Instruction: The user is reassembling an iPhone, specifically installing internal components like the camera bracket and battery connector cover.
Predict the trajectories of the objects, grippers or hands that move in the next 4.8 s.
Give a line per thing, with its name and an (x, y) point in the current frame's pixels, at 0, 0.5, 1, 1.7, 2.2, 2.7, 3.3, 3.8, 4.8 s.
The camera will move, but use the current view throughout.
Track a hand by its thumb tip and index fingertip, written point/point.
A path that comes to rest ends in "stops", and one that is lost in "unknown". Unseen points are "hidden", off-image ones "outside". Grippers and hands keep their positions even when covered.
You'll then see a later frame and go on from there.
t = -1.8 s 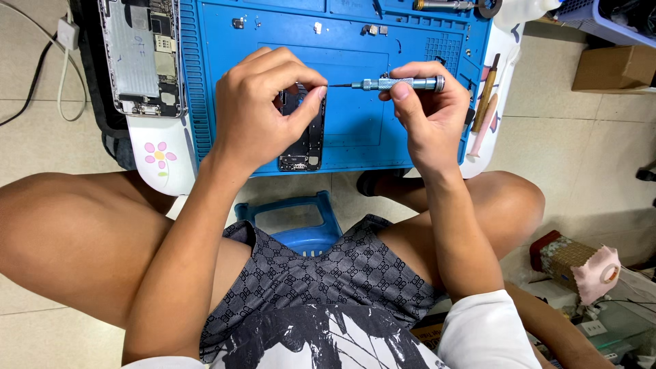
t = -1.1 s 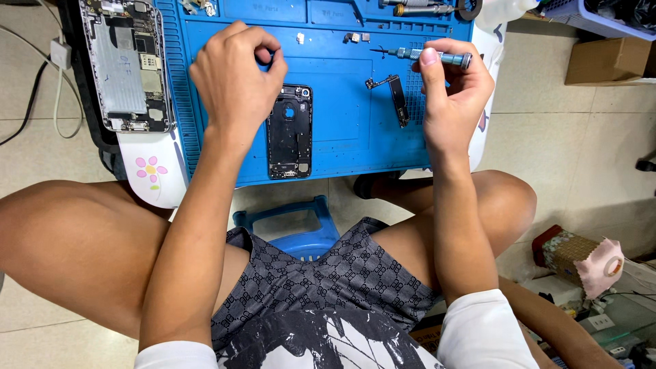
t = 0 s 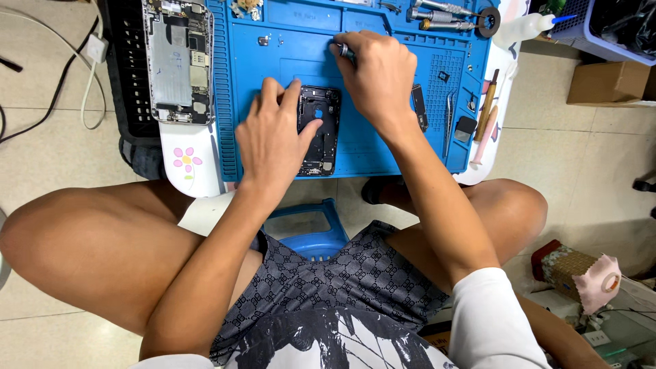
black iPhone rear housing: (316, 131) (316, 130) (326, 130) (354, 162) (350, 160) (341, 163) (341, 166) (342, 167) (343, 171)
light blue precision screwdriver: (345, 50) (341, 38) (401, 84) (424, 153) (405, 146) (422, 146) (383, 170) (380, 169) (398, 151)
small metal camera bracket: hidden hidden hidden (386, 136) (372, 132) (365, 129) (364, 130) (366, 130) (369, 137)
left hand: (319, 121)/(295, 83) (319, 120)/(299, 87) (323, 118)/(313, 93) (351, 146)/(361, 119) (352, 142)/(358, 125) (349, 133)/(355, 120) (348, 133)/(352, 120) (350, 135)/(354, 122) (351, 138)/(356, 131)
right hand: (337, 44)/(339, 40) (336, 44)/(341, 35) (368, 79)/(376, 84) (391, 138)/(422, 124) (376, 133)/(390, 132) (384, 124)/(389, 127) (366, 138)/(360, 137) (367, 139)/(361, 133) (364, 136)/(376, 131)

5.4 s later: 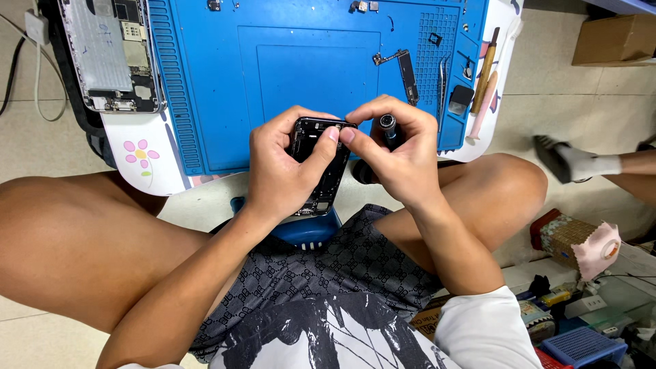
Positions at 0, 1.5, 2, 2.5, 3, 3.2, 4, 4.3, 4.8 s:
black iPhone rear housing: (320, 167) (311, 179) (310, 179) (312, 178) (313, 173) (313, 172) (324, 159) (305, 161) (298, 160)
light blue precision screwdriver: (388, 126) (387, 126) (387, 126) (389, 125) (387, 123) (383, 127) (386, 129) (398, 106) (369, 112)
small metal camera bracket: hidden (340, 129) (340, 130) (341, 129) (343, 130) (341, 127) (343, 109) (358, 99) (350, 101)
left hand: (332, 127)/(338, 122) (333, 128)/(326, 139) (333, 127)/(322, 140) (334, 124)/(326, 137) (333, 128)/(333, 138) (330, 124)/(332, 132) (323, 114)/(335, 106) (308, 109)/(326, 91) (287, 105)/(307, 100)
right hand: (344, 128)/(349, 117) (342, 131)/(342, 118) (343, 130)/(341, 118) (346, 127)/(343, 118) (343, 134)/(345, 121) (337, 130)/(339, 117) (349, 110)/(346, 109) (365, 93)/(362, 92) (344, 95)/(338, 93)

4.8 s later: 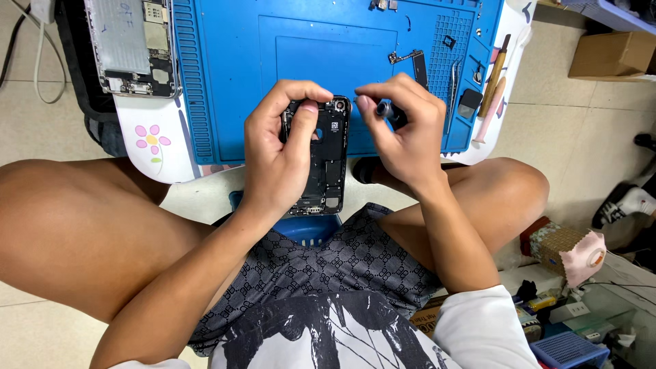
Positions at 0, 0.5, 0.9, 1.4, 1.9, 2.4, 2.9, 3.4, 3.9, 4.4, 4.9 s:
black iPhone rear housing: (317, 155) (323, 159) (328, 149) (338, 146) (343, 146) (346, 142) (337, 131) (321, 140) (324, 134) (328, 139) (330, 141)
light blue precision screwdriver: (385, 111) (399, 143) (381, 180) (370, 196) (370, 201) (362, 199) (462, 96) (435, 87) (470, 104) (413, 141) (402, 142)
L-shaped logic board: (418, 68) (418, 68) (418, 68) (418, 68) (418, 68) (418, 68) (418, 68) (421, 71) (433, 95) (367, 134) (358, 136)
left hand: (310, 99)/(330, 95) (332, 111)/(340, 107) (333, 119)/(347, 103) (335, 136)/(344, 124) (341, 140)/(348, 127) (343, 131)/(347, 121) (311, 91)/(315, 77) (309, 91)/(304, 77) (298, 90)/(295, 77) (302, 101)/(304, 79) (312, 114)/(309, 82)
right hand: (362, 92)/(356, 90) (361, 119)/(356, 113) (345, 151)/(349, 135) (346, 162)/(355, 138) (348, 163)/(352, 151) (347, 163)/(348, 145) (446, 76)/(440, 66) (415, 80)/(426, 74) (418, 96)/(429, 96) (367, 124)/(373, 122) (360, 123)/(367, 122)

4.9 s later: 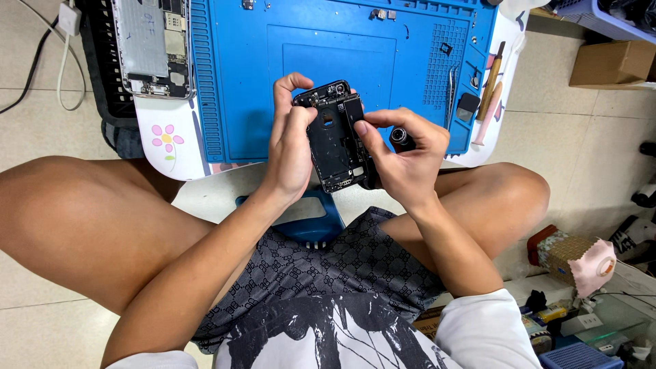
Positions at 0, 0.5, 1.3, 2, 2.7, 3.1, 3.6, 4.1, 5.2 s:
black iPhone rear housing: (331, 136) (337, 136) (334, 129) (337, 125) (337, 122) (335, 129) (331, 132) (332, 130) (325, 135)
light blue precision screwdriver: (400, 136) (402, 146) (396, 145) (389, 145) (398, 136) (398, 137) (395, 137) (449, 116) (512, 29)
L-shaped logic board: (356, 124) (355, 128) (353, 114) (356, 113) (357, 109) (357, 122) (354, 124) stops
left hand: (314, 110)/(311, 80) (324, 118)/(317, 92) (326, 98)/(321, 85) (324, 97)/(327, 79) (327, 100)/(327, 74) (337, 115)/(328, 82) (346, 104)/(346, 82) (337, 104)/(335, 85) (332, 98)/(322, 78)
right hand: (359, 120)/(367, 118) (358, 125)/(364, 125) (361, 130)/(361, 118) (368, 119)/(363, 119) (365, 120)/(364, 100) (359, 132)/(365, 104) (358, 131)/(363, 106) (408, 95)/(392, 98) (490, 42)/(497, 40)

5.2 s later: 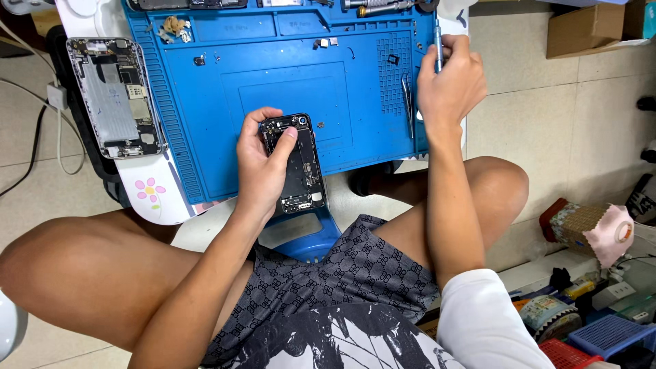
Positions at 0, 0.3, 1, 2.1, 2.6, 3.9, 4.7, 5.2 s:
black iPhone rear housing: (293, 164) (291, 163) (280, 175) (281, 185) (280, 186) (285, 183) stops
light blue precision screwdriver: (438, 43) (430, 44) (407, 60) stops
L-shaped logic board: (306, 154) (305, 153) (296, 167) (295, 179) (294, 181) (298, 181) (299, 179) (303, 179)
curved metal tweezers: (408, 106) (408, 106) (409, 93) (332, 165) (329, 167) (336, 154) stops
left hand: (293, 130)/(280, 114) (292, 128)/(279, 115) (281, 138)/(273, 127) (281, 156)/(268, 141) (280, 158)/(267, 142) (289, 157)/(279, 139) (286, 155)/(279, 140) (290, 150)/(285, 138)
right hand: (436, 48)/(442, 46) (430, 45)/(435, 45) (410, 100)/(418, 100) (331, 160)/(333, 155) (325, 161)/(327, 156) (333, 148)/(336, 146) stops

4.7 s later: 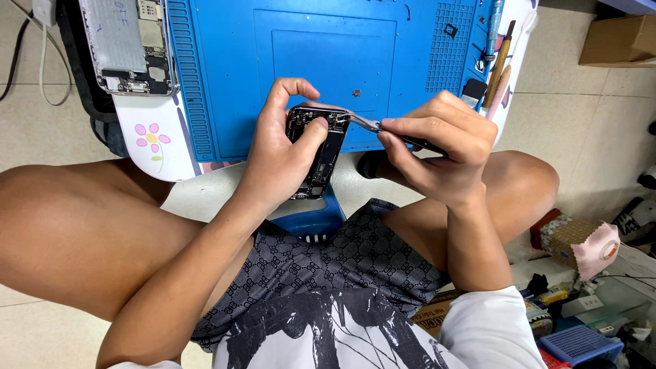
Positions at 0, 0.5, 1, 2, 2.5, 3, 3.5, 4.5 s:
black iPhone rear housing: (315, 152) (320, 156) (319, 156) (307, 141) (314, 134) (316, 138) (315, 142) (322, 144)
L-shaped logic board: (331, 151) (338, 151) (338, 151) (327, 128) (333, 117) (336, 124) (337, 137) (343, 137)
curved metal tweezers: (395, 133) (397, 128) (402, 127) (353, 121) (353, 112) (353, 121) (359, 125) (364, 127)
left hand: (320, 120)/(316, 101) (328, 114)/(324, 100) (326, 114)/(328, 103) (311, 98)/(309, 91) (330, 110)/(304, 85) (329, 114)/(301, 79) (324, 112)/(321, 102) (328, 110)/(327, 99)
right hand: (381, 125)/(385, 124) (382, 119)/(384, 121) (385, 119)/(389, 120) (326, 142)/(328, 133) (344, 126)/(338, 137) (339, 139)/(339, 147) (339, 148)/(347, 149) (343, 151)/(354, 153)

